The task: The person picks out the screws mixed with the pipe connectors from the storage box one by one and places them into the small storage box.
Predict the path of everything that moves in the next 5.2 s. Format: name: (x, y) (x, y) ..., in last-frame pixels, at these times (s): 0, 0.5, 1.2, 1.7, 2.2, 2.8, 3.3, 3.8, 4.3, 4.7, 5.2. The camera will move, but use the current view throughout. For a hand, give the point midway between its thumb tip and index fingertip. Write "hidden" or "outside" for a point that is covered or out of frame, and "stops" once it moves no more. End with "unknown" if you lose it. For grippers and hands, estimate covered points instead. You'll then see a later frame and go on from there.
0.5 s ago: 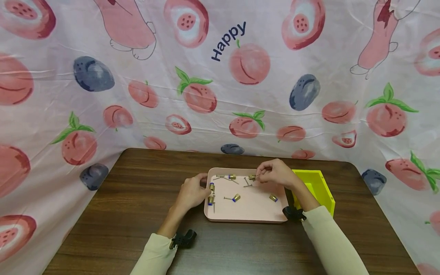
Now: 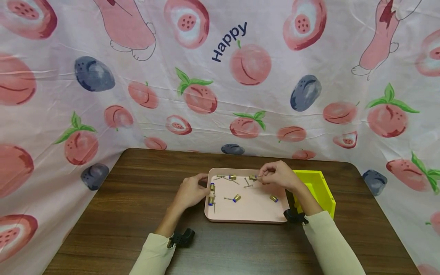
small metal screw: (256, 179) (260, 179) (267, 178) (269, 178) (275, 176) (290, 172) (304, 171) (309, 173) (308, 174) (309, 175) (305, 189)
right hand: (251, 178) (256, 179) (262, 179) (263, 178) (270, 176) (285, 174) (299, 173) (303, 174) stops

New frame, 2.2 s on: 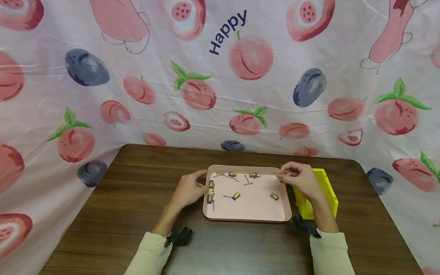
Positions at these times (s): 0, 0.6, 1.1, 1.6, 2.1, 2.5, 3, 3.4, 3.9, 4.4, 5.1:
small metal screw: (276, 174) (291, 170) (306, 169) (312, 171) (311, 173) (311, 174) (306, 188) stops
right hand: (271, 175) (287, 172) (300, 171) (305, 172) (305, 173) (306, 174) (306, 174) (305, 173) (300, 171) (288, 170) (268, 173)

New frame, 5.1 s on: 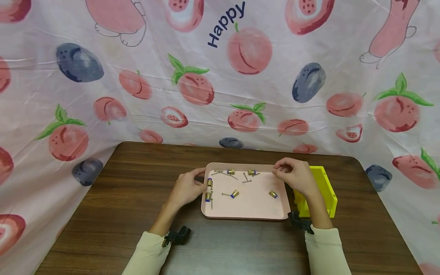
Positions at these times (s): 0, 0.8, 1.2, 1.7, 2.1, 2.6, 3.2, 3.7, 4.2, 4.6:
small metal screw: (257, 174) (257, 174) (257, 174) (257, 174) (256, 175) (253, 181) (252, 181) (253, 180) (256, 179) (259, 177)
right hand: (266, 170) (251, 169) (250, 174) (250, 176) (252, 178) (250, 181) (247, 182) (249, 180) (251, 179) (253, 178)

